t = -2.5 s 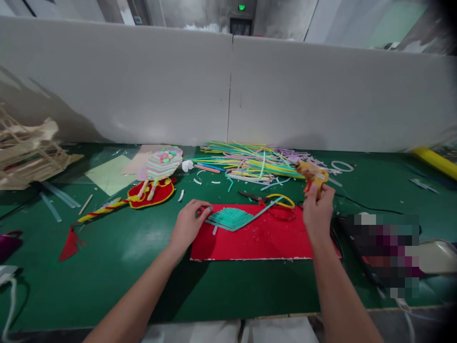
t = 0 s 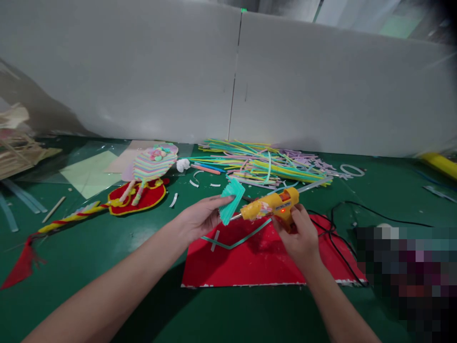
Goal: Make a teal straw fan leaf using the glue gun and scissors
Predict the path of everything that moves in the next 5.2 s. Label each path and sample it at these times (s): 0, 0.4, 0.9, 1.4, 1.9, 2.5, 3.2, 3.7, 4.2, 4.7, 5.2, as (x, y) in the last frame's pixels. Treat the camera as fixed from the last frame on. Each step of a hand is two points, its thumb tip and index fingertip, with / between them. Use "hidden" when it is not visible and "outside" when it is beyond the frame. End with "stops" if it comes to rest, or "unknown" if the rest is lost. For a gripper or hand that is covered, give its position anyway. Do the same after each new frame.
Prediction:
teal straw fan leaf: (231, 201) (232, 201) (233, 202) (234, 203) (236, 204) (238, 204) (240, 206) (241, 209) (242, 209) (228, 209) (225, 224)
yellow hot glue gun: (275, 206) (276, 204) (282, 202) (290, 198) (296, 196) (300, 195) (302, 194) (305, 193) (307, 191) (305, 201) (301, 206)
right hand: (274, 217)/(277, 213) (276, 217)/(278, 210) (279, 214)/(283, 208) (286, 211)/(289, 207) (291, 209)/(295, 211) (293, 207)/(298, 214) (296, 207)/(300, 214) (299, 206)/(301, 211) (302, 206)/(303, 206) (299, 208)/(309, 207) (242, 248)/(238, 248)

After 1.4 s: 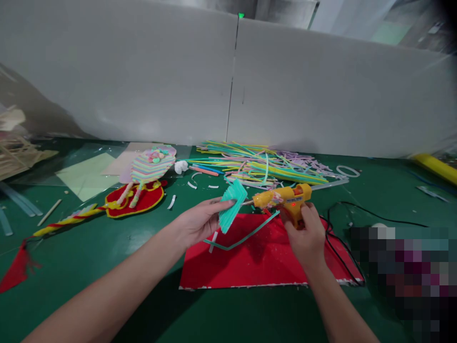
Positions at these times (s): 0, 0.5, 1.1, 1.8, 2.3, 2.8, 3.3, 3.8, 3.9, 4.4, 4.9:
teal straw fan leaf: (232, 205) (234, 205) (235, 206) (238, 207) (238, 210) (240, 211) (225, 210) (223, 225) (222, 226) (224, 229) (226, 232)
yellow hot glue gun: (287, 199) (292, 197) (296, 196) (298, 195) (301, 194) (303, 192) (302, 202) (298, 206) stops
right hand: (283, 212)/(286, 208) (288, 209)/(292, 212) (290, 208)/(295, 215) (293, 208)/(297, 215) (296, 207)/(298, 211) (298, 207)/(299, 207) (296, 209)/(306, 208) (240, 250)/(236, 250) stops

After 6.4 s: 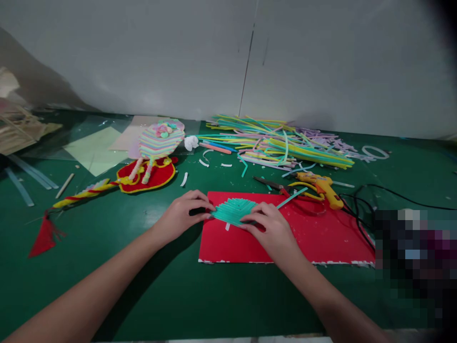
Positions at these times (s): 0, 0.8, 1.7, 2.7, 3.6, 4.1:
teal straw fan leaf: (235, 212) (241, 211) (246, 212) (237, 211) stops
left hand: (212, 214)/(215, 212) (226, 222)/(232, 217) (246, 227)/(244, 224) (261, 269)/(268, 226) (256, 259)/(256, 216) (254, 258)/(256, 220)
right hand: (242, 223)/(241, 222) (288, 211)/(285, 208) (269, 210)/(264, 208) stops

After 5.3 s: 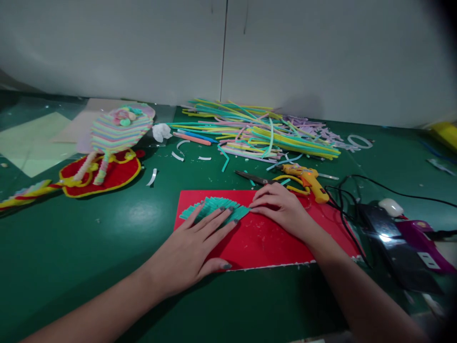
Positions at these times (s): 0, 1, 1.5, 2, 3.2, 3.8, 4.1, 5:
right hand: (253, 208)/(249, 209) (252, 208)/(248, 211) (244, 212)/(243, 206) (248, 209)/(244, 207) (242, 208)/(245, 210) (242, 207)/(245, 210) (242, 205)/(245, 209) (268, 187)/(268, 191)

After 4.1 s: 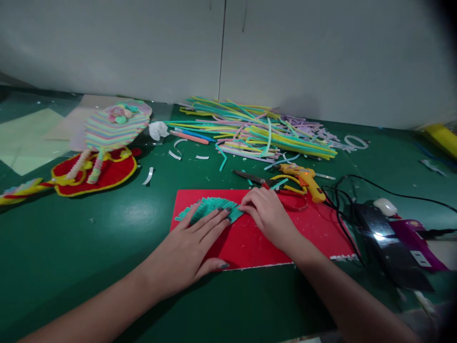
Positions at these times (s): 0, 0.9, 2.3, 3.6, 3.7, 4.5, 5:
right hand: (240, 205)/(242, 209) (265, 187)/(265, 191) (255, 180)/(256, 176) (211, 244)/(203, 204) stops

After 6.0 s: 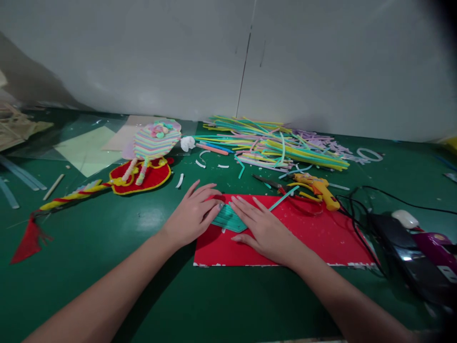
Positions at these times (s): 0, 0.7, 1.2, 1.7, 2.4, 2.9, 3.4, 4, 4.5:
long bent teal straw: (273, 207) (273, 207) (249, 225) (254, 222) (254, 221) (254, 221) (257, 222) stops
left hand: (220, 207)/(225, 206) (207, 190)/(211, 192) (208, 222)/(208, 217) (208, 217)/(210, 216) (206, 214)/(208, 214) (206, 211)/(208, 212) (207, 210)/(209, 210) (207, 208)/(209, 209) (206, 213)/(208, 213)
right hand: (233, 241)/(228, 206) (255, 214)/(243, 201) (250, 219)/(245, 210) (235, 230)/(236, 220) (227, 226)/(228, 224) (230, 220)/(232, 220) (330, 189)/(330, 194) (322, 192)/(325, 191) (323, 192)/(325, 191)

